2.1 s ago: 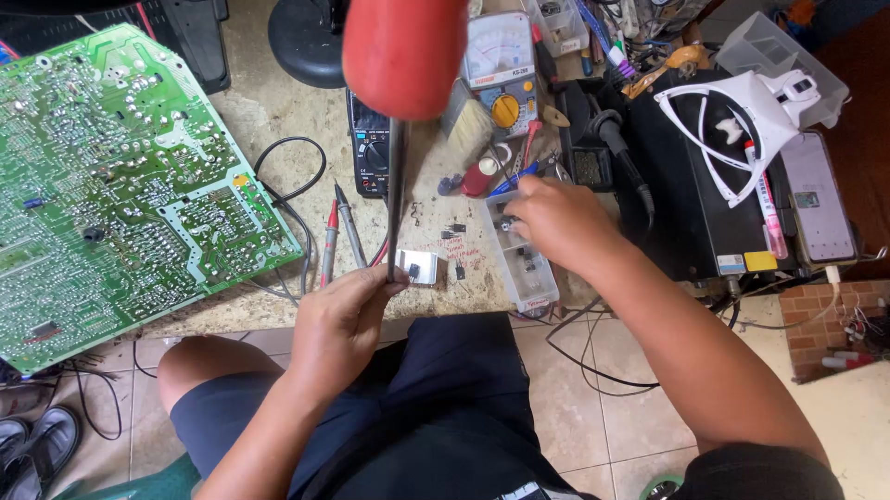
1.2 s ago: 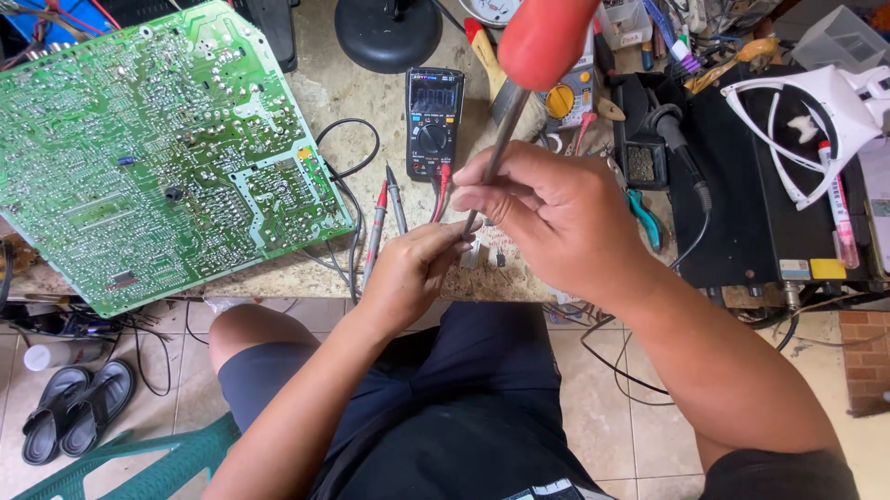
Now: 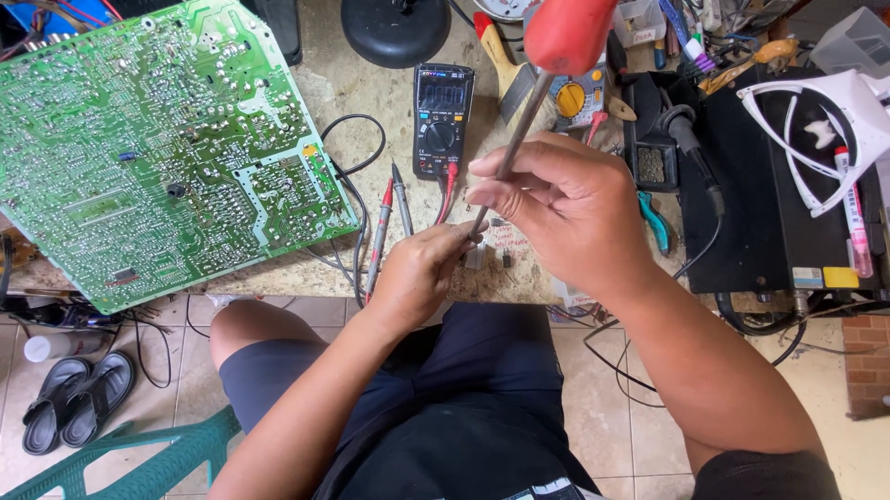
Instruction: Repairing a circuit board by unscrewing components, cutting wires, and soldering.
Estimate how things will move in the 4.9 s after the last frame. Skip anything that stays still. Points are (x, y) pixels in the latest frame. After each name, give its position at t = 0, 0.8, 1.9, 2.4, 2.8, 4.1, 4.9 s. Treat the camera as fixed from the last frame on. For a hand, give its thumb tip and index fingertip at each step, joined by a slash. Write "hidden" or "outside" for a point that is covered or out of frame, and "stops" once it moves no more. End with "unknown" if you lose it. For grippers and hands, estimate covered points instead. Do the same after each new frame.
long screwdriver with red and black handle: (530, 108) (537, 114) (546, 111) (575, 103) (582, 102) (817, 158) (808, 218)
left hand: (461, 250)/(483, 228) (466, 247)/(479, 230) (481, 246)/(471, 241) (478, 258)/(460, 223) (473, 275)/(460, 214) (469, 258)/(473, 208) (466, 228)/(463, 182)
right hand: (472, 196)/(476, 171) (479, 194)/(477, 169) (496, 189)/(486, 168) (498, 195)/(511, 168) (522, 180)/(511, 141) (693, 200)/(707, 155) (684, 246)/(693, 215)

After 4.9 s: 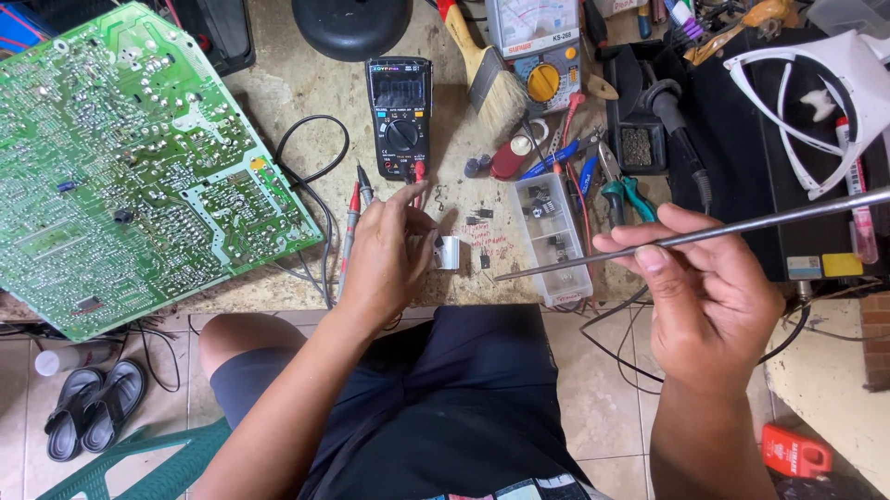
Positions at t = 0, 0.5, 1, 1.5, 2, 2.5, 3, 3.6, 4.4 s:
long screwdriver with red and black handle: (786, 217) (806, 235) (785, 255) (794, 270) (796, 291) (786, 290) (783, 286) (778, 272) (784, 259)
small black transistor: hidden hidden hidden (441, 234) (449, 211) (457, 190) stops
small black transistor: (485, 260) (485, 260) (485, 260) (485, 260) (485, 260) (460, 257) (427, 253) hidden hidden
left hand: (432, 232)/(423, 186) (455, 188)/(453, 195) (440, 256)/(445, 246) (441, 251)/(445, 224) (461, 206)/(469, 190) (482, 260)/(477, 262) (416, 257)/(416, 257) (429, 306)/(440, 285) (440, 291)/(438, 279)
right hand: (651, 251)/(662, 215) (664, 264)/(676, 228) (642, 272)/(651, 242) (646, 281)/(651, 251) (641, 292)/(646, 263) (633, 291)/(637, 261) stops

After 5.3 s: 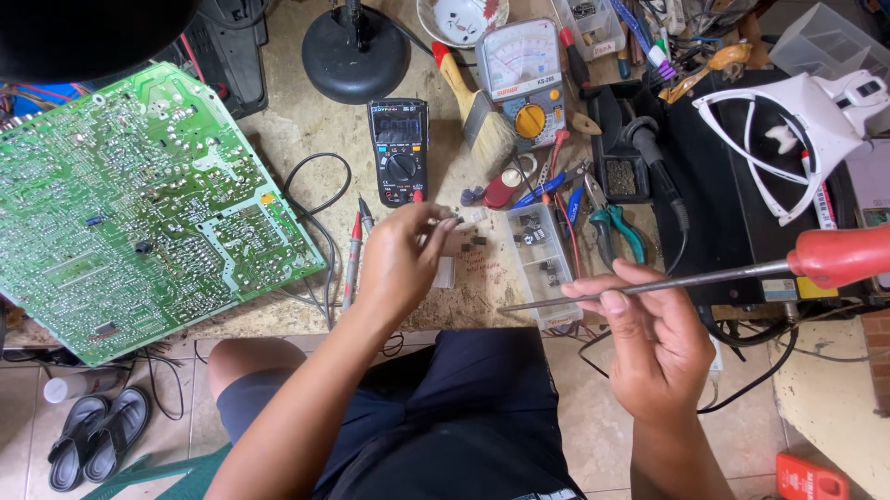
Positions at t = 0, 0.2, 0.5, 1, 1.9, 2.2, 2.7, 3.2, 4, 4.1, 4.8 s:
long screwdriver with red and black handle: (744, 272) (749, 260) (714, 221) (724, 245) (686, 190) (723, 225) (724, 257) (716, 284) (673, 232) (663, 226) (620, 198)
small black transistor: (458, 219) (422, 255) (416, 278) (415, 278) (420, 277) (411, 276) hidden hidden (414, 279) (414, 279) (418, 286)
left hand: (452, 224)/(450, 220) (414, 260)/(416, 256) (407, 287)/(411, 283) (407, 281)/(407, 282) (414, 280)/(410, 277) (407, 272)/(400, 262) (415, 255)/(416, 246) (403, 261)/(404, 260) (399, 287)/(389, 279) (401, 285)/(393, 279) (409, 286)/(404, 285)
right hand: (612, 300)/(612, 271) (614, 289)/(614, 262) (576, 243)/(582, 220) (587, 273)/(595, 244) (560, 197)/(569, 174) (589, 223)/(601, 199) (606, 262)/(630, 226) (627, 277)/(665, 245) (541, 261)/(549, 229) (525, 259)/(532, 229) (489, 259)/(489, 231)

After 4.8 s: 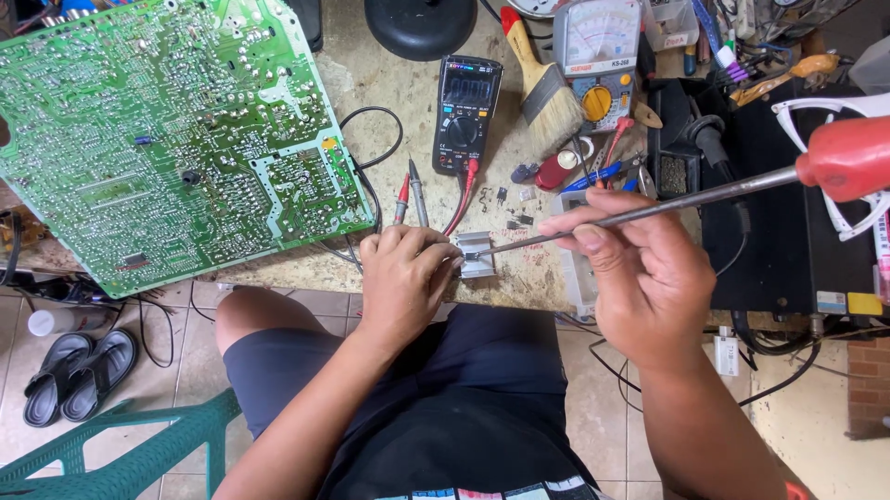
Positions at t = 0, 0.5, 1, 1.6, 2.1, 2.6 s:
long screwdriver with red and black handle: (758, 183) (688, 175) (619, 151) (618, 144) (601, 134) (629, 164)
left hand: (459, 256)/(454, 254) (461, 257)/(454, 254) (460, 257)/(450, 256) (458, 259)/(449, 256) (468, 259)/(461, 248) (481, 293)/(453, 255)
right hand: (589, 232)/(590, 204) (555, 228)/(548, 204) (503, 231)/(528, 205) (498, 232)/(517, 209) (596, 180)/(680, 12) (718, 87)/(663, 106)

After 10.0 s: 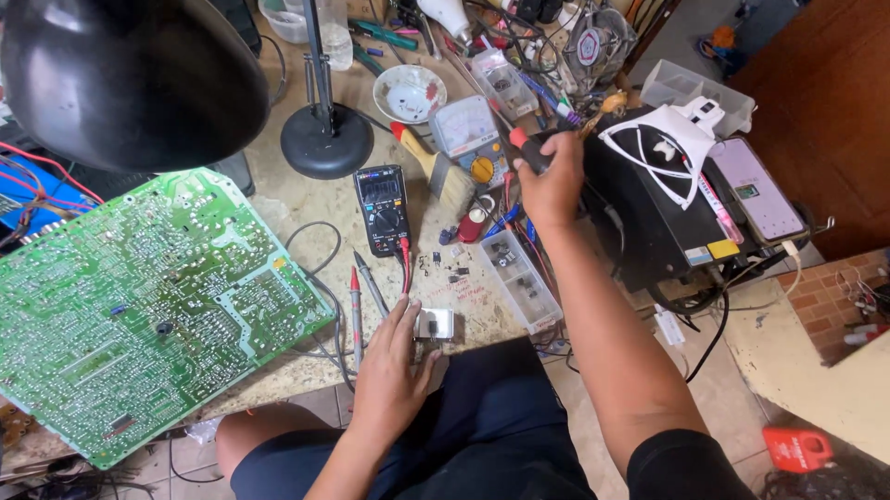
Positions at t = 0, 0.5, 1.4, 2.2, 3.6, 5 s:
long screwdriver with red and black handle: (512, 131) (512, 151) stops
small aluminium heatsink: (434, 324) (436, 323) (435, 322) (419, 299) (416, 302) (432, 313)
green-handled needle-nose pliers: (558, 233) (560, 232) (556, 241) (563, 323) (493, 322) (508, 324)
small black transistor: (432, 326) (436, 328) (434, 326) (421, 301) (413, 303) (430, 316)
left hand: (436, 352)/(417, 305) (425, 347)/(415, 302) (428, 346)/(417, 312) (420, 325)/(399, 296) (391, 308)/(388, 283) (412, 326)/(400, 291)
right hand: (520, 162)/(546, 155) (555, 256)/(566, 248) (557, 257)/(578, 256) (579, 330)/(570, 344) (491, 346)/(528, 344) (511, 347)/(539, 334)

